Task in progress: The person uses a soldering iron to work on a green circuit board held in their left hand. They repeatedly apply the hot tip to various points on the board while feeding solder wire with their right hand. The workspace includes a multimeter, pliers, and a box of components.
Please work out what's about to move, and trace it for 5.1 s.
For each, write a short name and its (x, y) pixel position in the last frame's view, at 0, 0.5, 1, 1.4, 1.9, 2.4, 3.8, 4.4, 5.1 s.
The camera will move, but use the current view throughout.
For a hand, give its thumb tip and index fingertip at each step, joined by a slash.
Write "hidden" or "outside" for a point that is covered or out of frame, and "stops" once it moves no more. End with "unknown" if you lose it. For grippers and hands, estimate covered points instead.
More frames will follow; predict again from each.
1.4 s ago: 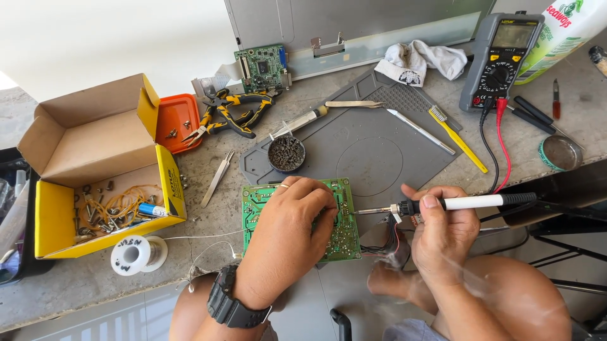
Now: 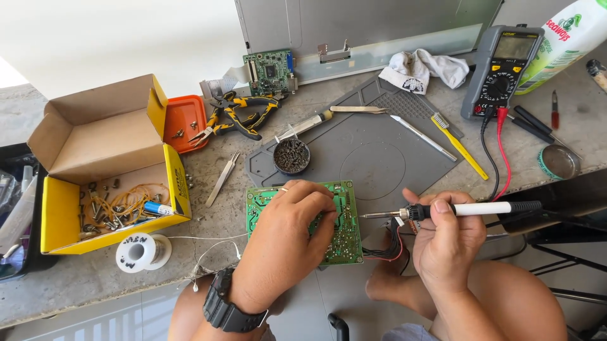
right hand: (441, 204)/(433, 207) (432, 203)/(426, 205) (428, 202)/(423, 208) (428, 203)/(424, 207) (427, 203)/(423, 207) (427, 202)/(423, 207) (435, 201)/(428, 205) stops

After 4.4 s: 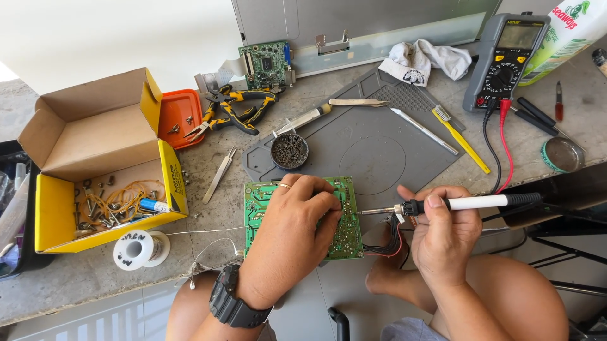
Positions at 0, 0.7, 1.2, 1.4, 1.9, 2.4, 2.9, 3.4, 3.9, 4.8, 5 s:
left hand: (339, 209)/(336, 215) (331, 205)/(329, 212) (330, 206)/(328, 211) stops
right hand: (435, 197)/(429, 200) (434, 198)/(429, 200) (439, 198)/(432, 202) (440, 195)/(434, 202) (430, 197)/(425, 201) (429, 196)/(424, 200) (446, 192)/(440, 199) (435, 195)/(430, 198) (439, 193)/(433, 199) (429, 195)/(423, 199) (429, 194)/(424, 199)

